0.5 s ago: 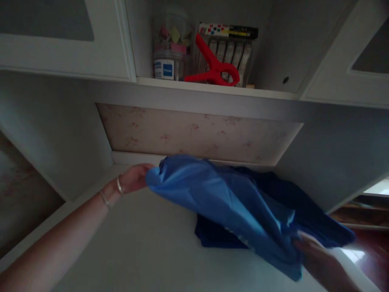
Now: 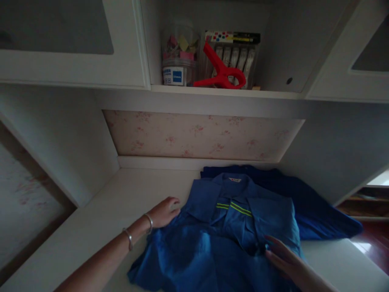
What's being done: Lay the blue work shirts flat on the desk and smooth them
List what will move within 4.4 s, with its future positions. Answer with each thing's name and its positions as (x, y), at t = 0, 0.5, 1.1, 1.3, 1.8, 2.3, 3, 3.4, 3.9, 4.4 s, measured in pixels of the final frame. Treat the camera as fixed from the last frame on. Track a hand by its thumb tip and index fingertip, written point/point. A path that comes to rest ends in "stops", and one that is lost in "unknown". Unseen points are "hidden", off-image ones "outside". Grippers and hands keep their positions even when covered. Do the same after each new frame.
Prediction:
light blue work shirt with thin yellow stripes: (219, 239) (226, 249) (215, 255) (174, 253) (125, 249) (129, 227) stops
dark blue work shirt with reflective stripe and white logo: (304, 207) (304, 207) (304, 207) (304, 207) (304, 207) (304, 207) (304, 207) (304, 207) (269, 202) (283, 244)
left hand: (179, 216)/(181, 211) (194, 255)/(187, 257) (171, 208)/(175, 204) (133, 204)/(138, 200) (112, 196)/(114, 188) (138, 186)/(136, 181) (195, 194)/(194, 193) (210, 181)/(206, 180) (230, 174)/(228, 172) (297, 286)/(292, 280)
right hand: (267, 252)/(258, 241) (293, 272)/(286, 260) (281, 235)/(282, 222) (233, 195)/(233, 192) (198, 194)/(204, 184) (157, 241)/(158, 225) (202, 237)/(197, 241) (243, 265)/(237, 263) (259, 263)/(250, 260) outside

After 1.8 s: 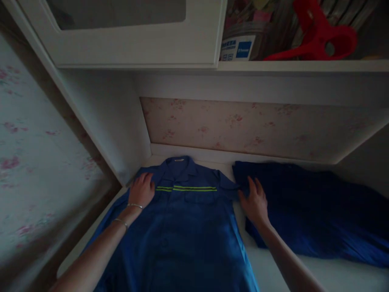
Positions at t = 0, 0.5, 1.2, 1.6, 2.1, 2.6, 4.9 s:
light blue work shirt with thin yellow stripes: (173, 231) (171, 211) stops
dark blue work shirt with reflective stripe and white logo: (310, 211) (310, 211) (310, 211) (310, 211) (315, 210) (338, 261) (192, 215)
left hand: (153, 180)/(152, 172) (171, 173)/(167, 167) (231, 188)/(229, 187) (245, 176)/(239, 174) (279, 172)/(276, 170) outside unknown
right hand: (238, 189)/(243, 179) (198, 229)/(196, 213) (248, 235)/(240, 237) (296, 273)/(284, 268) (322, 278)/(304, 270) outside (273, 136)/(269, 127)

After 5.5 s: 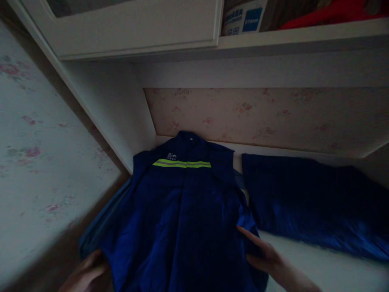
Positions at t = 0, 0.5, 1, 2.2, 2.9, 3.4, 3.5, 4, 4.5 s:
dark blue work shirt with reflective stripe and white logo: (181, 215) (185, 223) (181, 190) stops
dark blue work shirt with reflective stripe and red sleeve badge: (313, 203) (313, 203) (313, 203) (318, 204) (334, 207) (345, 237) (344, 239) (337, 263) (368, 289)
left hand: (108, 261)/(108, 252) (107, 225)/(109, 226) (141, 221)/(137, 211) (195, 203)/(195, 195) (243, 213)/(240, 195) (300, 250)/(313, 247) (301, 254)/(313, 258) unknown
right hand: (250, 255)/(238, 228) (259, 272)/(236, 227) (243, 247)/(231, 240) (271, 163)/(272, 157) (327, 227)/(323, 229) unknown

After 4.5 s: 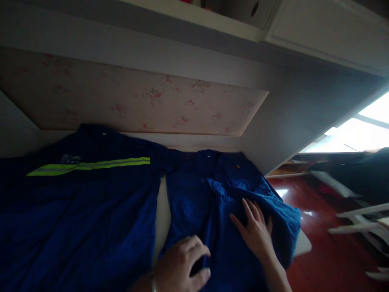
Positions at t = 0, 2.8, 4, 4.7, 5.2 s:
dark blue work shirt with reflective stripe and red sleeve badge: (225, 223) (94, 210) (96, 230) (100, 210) (90, 201)
left hand: (204, 274)/(208, 259) outside outside (77, 164)/(80, 159) (18, 137)/(29, 132)
right hand: (236, 216)/(243, 202) (158, 181)/(160, 178) (147, 176)/(149, 174) (121, 178)/(133, 181) (136, 136)/(135, 131)

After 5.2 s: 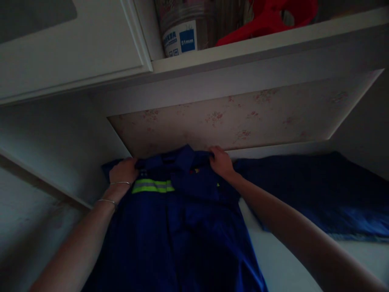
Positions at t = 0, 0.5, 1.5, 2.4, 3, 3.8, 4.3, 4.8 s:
dark blue work shirt with reflective stripe and red sleeve badge: (176, 223) (170, 230) (170, 230) (174, 225) (190, 228) stops
navy work shirt with reflective stripe and two chest logos: (313, 191) (313, 191) (313, 191) (313, 191) (313, 191) (298, 197) (309, 197) (324, 225)
left hand: (136, 170)/(139, 165) (198, 241)/(196, 227) (221, 231)/(212, 217) (220, 238)/(218, 223) (220, 238)/(215, 222) (259, 191)/(249, 185) (271, 194)/(281, 192) (331, 246)/(310, 234)
right hand: (210, 158)/(206, 153) outside/(202, 290) outside (252, 171)/(246, 170) (260, 210)/(255, 199) (364, 177)/(362, 179) (374, 176)/(367, 175) (381, 185)/(382, 181)

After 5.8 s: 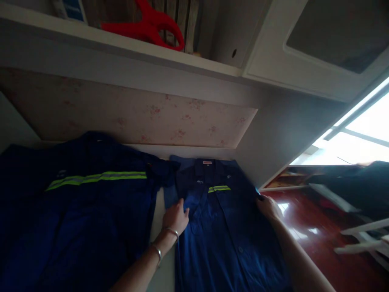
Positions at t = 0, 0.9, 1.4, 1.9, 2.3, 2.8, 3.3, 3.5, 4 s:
navy work shirt with reflective stripe and two chest logos: (228, 227) (28, 214) (19, 242) (29, 249) (60, 227) (88, 197) stops
light blue work shirt with white lettering: (170, 193) (170, 193) (170, 193) (170, 193) (170, 193) (170, 193) (207, 184) (212, 185) (218, 190)
left hand: (188, 209)/(186, 201) outside outside outside (63, 172)/(62, 168) (68, 155)/(68, 145) (175, 188)/(174, 188) (177, 186)/(178, 187) (186, 185)/(185, 183)

